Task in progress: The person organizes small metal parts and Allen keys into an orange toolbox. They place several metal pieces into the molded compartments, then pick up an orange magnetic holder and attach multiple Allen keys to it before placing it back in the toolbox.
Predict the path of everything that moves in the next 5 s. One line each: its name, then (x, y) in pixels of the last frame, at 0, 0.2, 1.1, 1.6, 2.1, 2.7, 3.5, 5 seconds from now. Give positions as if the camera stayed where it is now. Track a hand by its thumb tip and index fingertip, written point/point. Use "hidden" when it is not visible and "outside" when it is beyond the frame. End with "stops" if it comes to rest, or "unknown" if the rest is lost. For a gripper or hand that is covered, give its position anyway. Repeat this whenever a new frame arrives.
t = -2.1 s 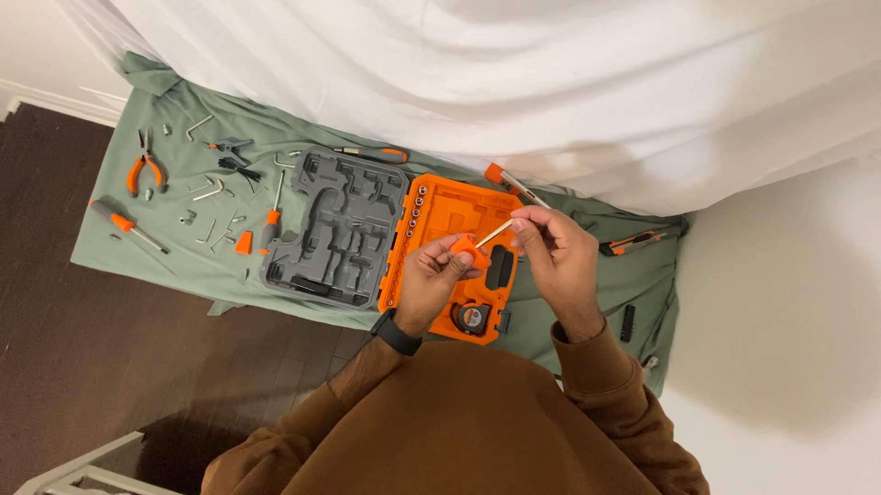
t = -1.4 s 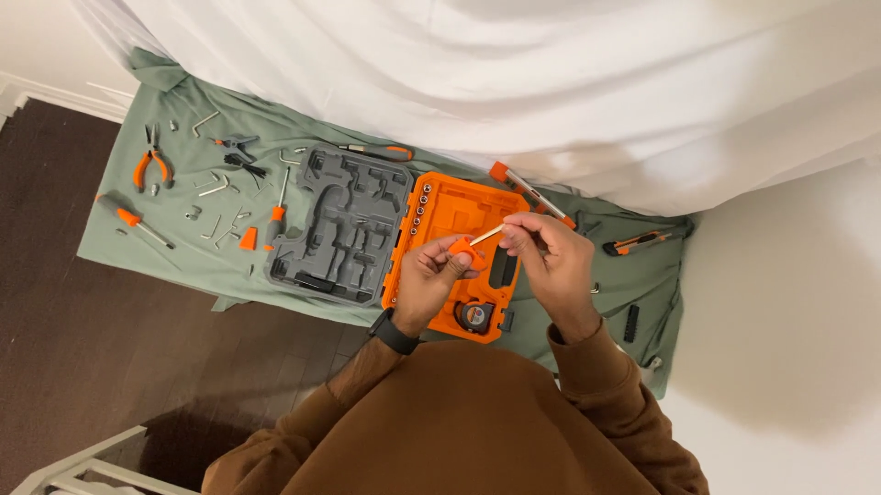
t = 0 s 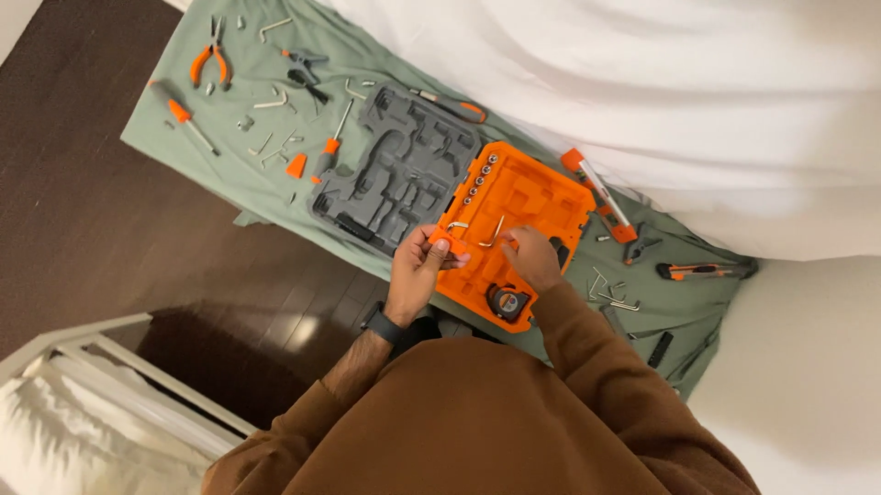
orange Allen key holder: (445, 243) (435, 247) (434, 246) (449, 235) (447, 232) (446, 229) (478, 229) (504, 240)
large silver Allen key: (456, 226) (445, 231) (442, 230) (458, 218) (456, 216) (455, 214) (492, 216) (518, 229)
largest silver Allen key: (497, 232) (497, 232) (496, 228) (497, 227) (495, 226) (496, 224) (498, 205) (517, 224)
left hand: (442, 239)/(452, 234) (431, 244)/(440, 238) (431, 244)/(437, 237) (445, 233)/(454, 227) (443, 230)/(451, 223) (442, 228)/(450, 222) (479, 228)/(482, 216) (503, 237)/(510, 219)
right hand: (502, 243)/(504, 235) (493, 243)/(501, 235) (483, 241)/(493, 255) (487, 239)/(493, 249) (485, 240)/(495, 254) (495, 235)/(502, 242) (528, 194)/(520, 191) (536, 209)/(525, 212)

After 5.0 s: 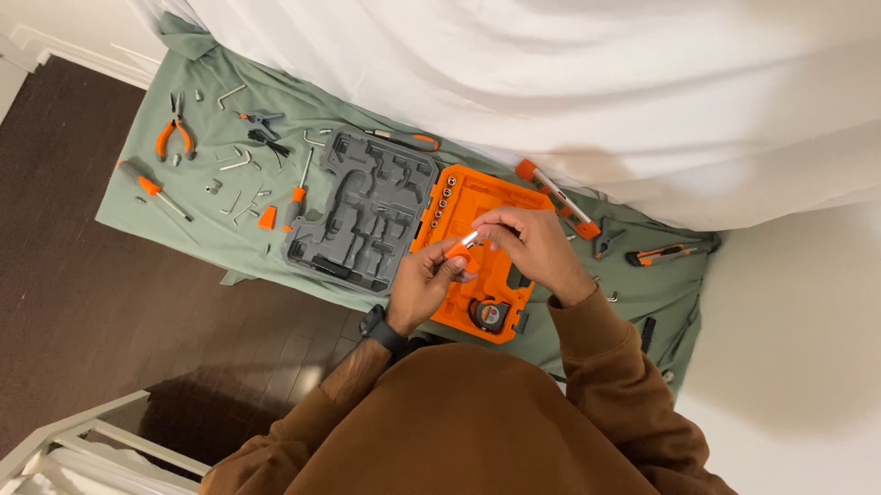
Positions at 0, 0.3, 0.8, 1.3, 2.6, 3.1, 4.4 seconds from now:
orange Allen key holder: (463, 257) (466, 262) (474, 260) (485, 256) (503, 270) (493, 253) (524, 275)
large silver Allen key: (474, 245) (476, 249) hidden hidden hidden (497, 225) (529, 250)
largest silver Allen key: (468, 241) (468, 249) (481, 247) (491, 242) (504, 242) (491, 223) (530, 244)
left hand: (461, 255)/(466, 237) (466, 260)/(471, 240) (478, 262)/(485, 249) (489, 258)/(495, 245) (504, 249)/(516, 257) (487, 233)/(497, 244) (519, 249)/(532, 265)
right hand: (482, 224)/(474, 228) (478, 233)/(472, 234) (482, 249)/(479, 234) (502, 239)/(496, 231) (513, 231)/(507, 219) (546, 401)/(510, 398) (540, 244)/(536, 233)

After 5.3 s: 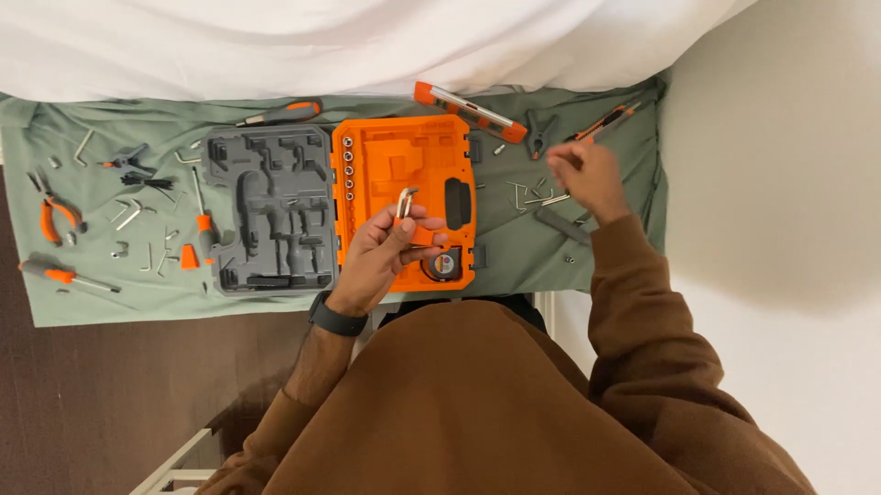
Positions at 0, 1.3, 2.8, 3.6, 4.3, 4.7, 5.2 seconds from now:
orange Allen key holder: (417, 235) (431, 225) (386, 241) (376, 266) (384, 280) (385, 276) (382, 270)
large silver Allen key: (407, 205) (427, 198) (377, 212) (368, 236) (374, 249) (376, 248) (375, 241)
largest silver Allen key: (402, 203) (421, 196) (370, 209) (361, 232) (366, 248) (370, 247) (369, 240)
medium silver Allen key: (555, 199) (537, 201) (335, 244) (300, 294) (301, 314) (303, 308) (303, 286)
left hand: (407, 220)/(424, 216) (440, 224)/(444, 207) (404, 249)/(400, 217) (399, 272)/(394, 237) (407, 281)/(404, 241) (410, 277)/(407, 241) (411, 270)/(407, 239)
right hand: (549, 161)/(548, 156) (552, 197)/(554, 196) (425, 191)/(426, 194) (399, 213)/(400, 209) (392, 230)/(387, 221) (391, 233)/(385, 228) (381, 229)/(389, 225)

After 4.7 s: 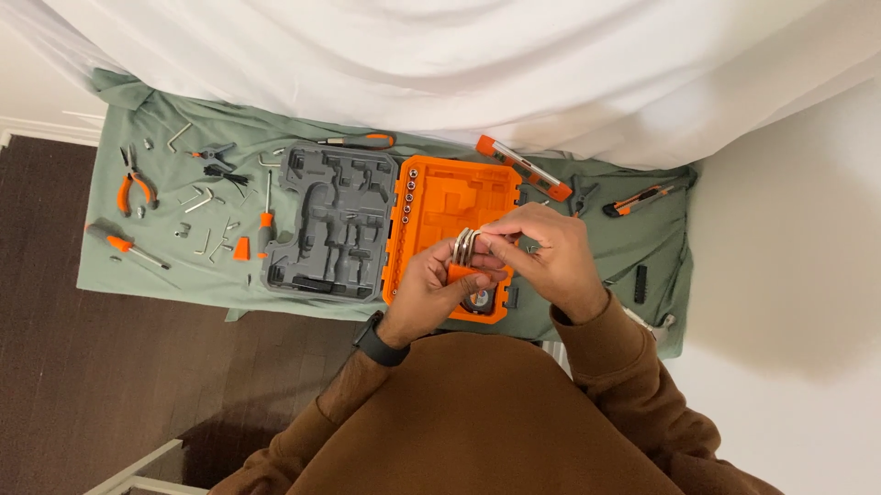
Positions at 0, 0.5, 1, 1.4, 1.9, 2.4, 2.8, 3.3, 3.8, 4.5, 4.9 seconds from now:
orange Allen key holder: (467, 274) (464, 268) (466, 258) (474, 265) (470, 269) (465, 263) (463, 240) (494, 259) hidden hidden hidden
large silver Allen key: (464, 247) (463, 243) (458, 232) (466, 237) (460, 242) (454, 237) (449, 213) (488, 221) hidden hidden hidden
largest silver Allen key: (458, 246) (457, 241) (452, 232) (460, 237) (454, 242) (448, 237) (440, 213) (482, 219) (526, 253) (636, 223) (681, 220)
medium silver Allen key: (471, 247) (468, 242) (465, 230) (472, 235) (467, 240) (461, 236) (457, 216) (492, 224) hidden hidden hidden
left hand: (491, 277)/(491, 247) (491, 272)/(490, 246) (484, 250)/(489, 229) (492, 256)/(496, 232) (487, 259)/(492, 237) (484, 252)/(488, 232) (473, 226)/(476, 207) (495, 233)/(517, 231) (524, 265)/(525, 269) (629, 237)/(638, 220) (688, 228)/(687, 214)
right hand: (486, 235)/(483, 228) (477, 230)/(484, 228) (471, 271)/(472, 196) (476, 278)/(481, 203) (474, 280)/(474, 212) (473, 274)/(467, 219) (472, 253)/(479, 195) (502, 235)/(493, 196) (534, 261)/(530, 221) (629, 224)/(634, 210) (679, 221)/(683, 215)

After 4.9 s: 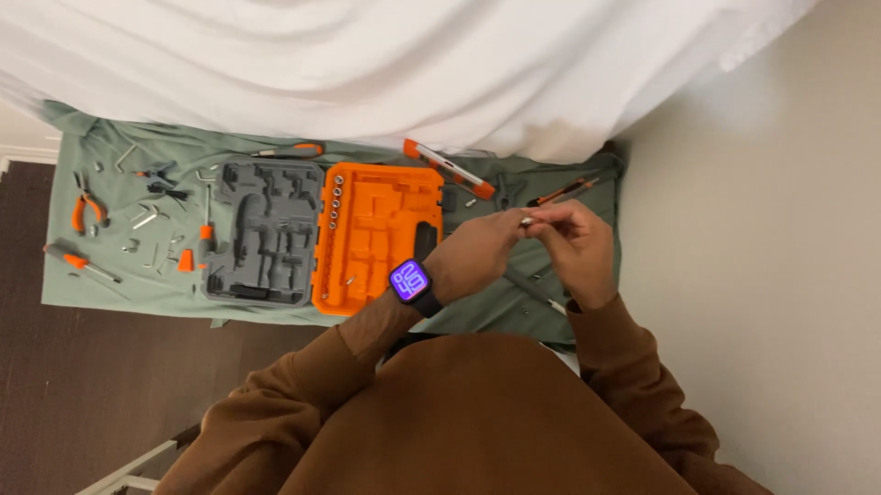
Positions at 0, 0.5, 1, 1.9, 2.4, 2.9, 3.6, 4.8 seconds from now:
orange Allen key holder: hidden hidden (394, 280) (387, 289) (391, 276) (369, 284) (362, 285) (369, 291)
large silver Allen key: hidden hidden (381, 259) (372, 266) (381, 256) (362, 267) (351, 269) (362, 271)
largest silver Allen key: (526, 221) (479, 234) (374, 257) (365, 266) (374, 254) (356, 265) (344, 268) (356, 269)
medium silver Allen key: hidden hidden (387, 261) (379, 269) (388, 258) (368, 269) (357, 271) (367, 274)
thin silver Allen key: hidden hidden (503, 246) (494, 251) (443, 237) (380, 273) (344, 275) (356, 275)
left hand: (529, 229)/(534, 215) (479, 241)/(475, 248) (384, 258)/(401, 259) (377, 268)/(394, 267) (404, 282)/(404, 254) (385, 293)/(385, 263) (373, 293)/(371, 264) (381, 295)/(386, 269)
right hand: (528, 222)/(534, 216) (519, 221)/(519, 223) (511, 251)/(512, 247) (509, 246)/(513, 245) (459, 229)/(461, 222) (390, 263)/(400, 253) (355, 272)/(357, 265) (364, 260)/(361, 262)

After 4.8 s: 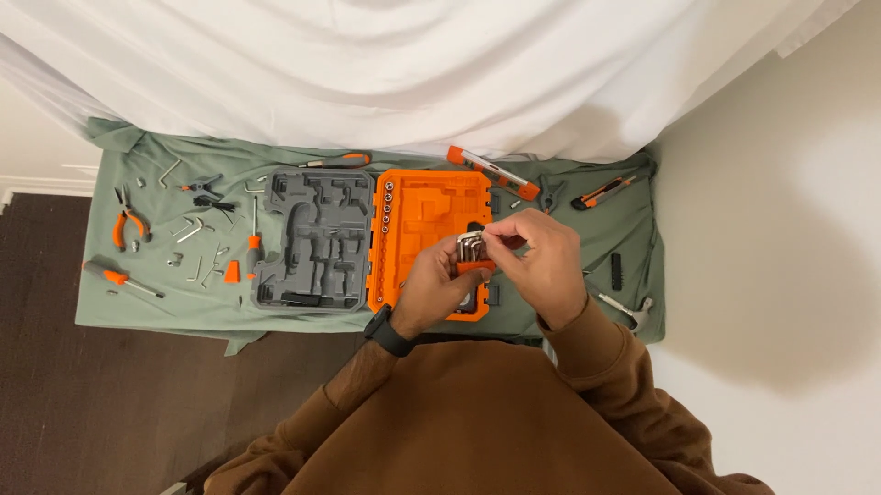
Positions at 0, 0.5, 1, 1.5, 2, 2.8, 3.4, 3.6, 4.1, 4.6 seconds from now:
orange Allen key holder: (475, 268) (477, 263) (481, 264) (489, 253) (497, 244) (508, 233) (494, 235) (493, 236) (494, 240) (497, 250)
large silver Allen key: (467, 249) (466, 240) (473, 241) (487, 237) hidden hidden (490, 217) (489, 218) (489, 220) (488, 227)
largest silver Allen key: (461, 247) (460, 238) (466, 240) (481, 235) (504, 224) (512, 210) (485, 216) (484, 216) (483, 219) (483, 224)
medium silver Allen key: (472, 252) (472, 243) (478, 244) (492, 238) hidden hidden (496, 220) (494, 220) (494, 223) (495, 229)
thin silver Allen key: (479, 245) (479, 236) (488, 237) (503, 235) (525, 222) (538, 207) (503, 211) (501, 213) stops
left hand: (488, 271)/(490, 246) (499, 267)/(498, 240) (504, 264)/(504, 240) (498, 255)/(504, 239) (509, 238)/(511, 230) (519, 234)/(519, 219) (511, 233)/(512, 221) (506, 232)/(509, 220) (508, 238)/(510, 224) (516, 243)/(521, 228)
right hand: (487, 230)/(486, 231) (477, 276)/(480, 205) (500, 228)/(493, 218) (511, 226)/(500, 217) (518, 216)/(508, 210) (528, 206)/(526, 190) (512, 202)/(512, 196) (507, 201)/(514, 197) (508, 201)/(512, 198) (507, 209)/(494, 207)

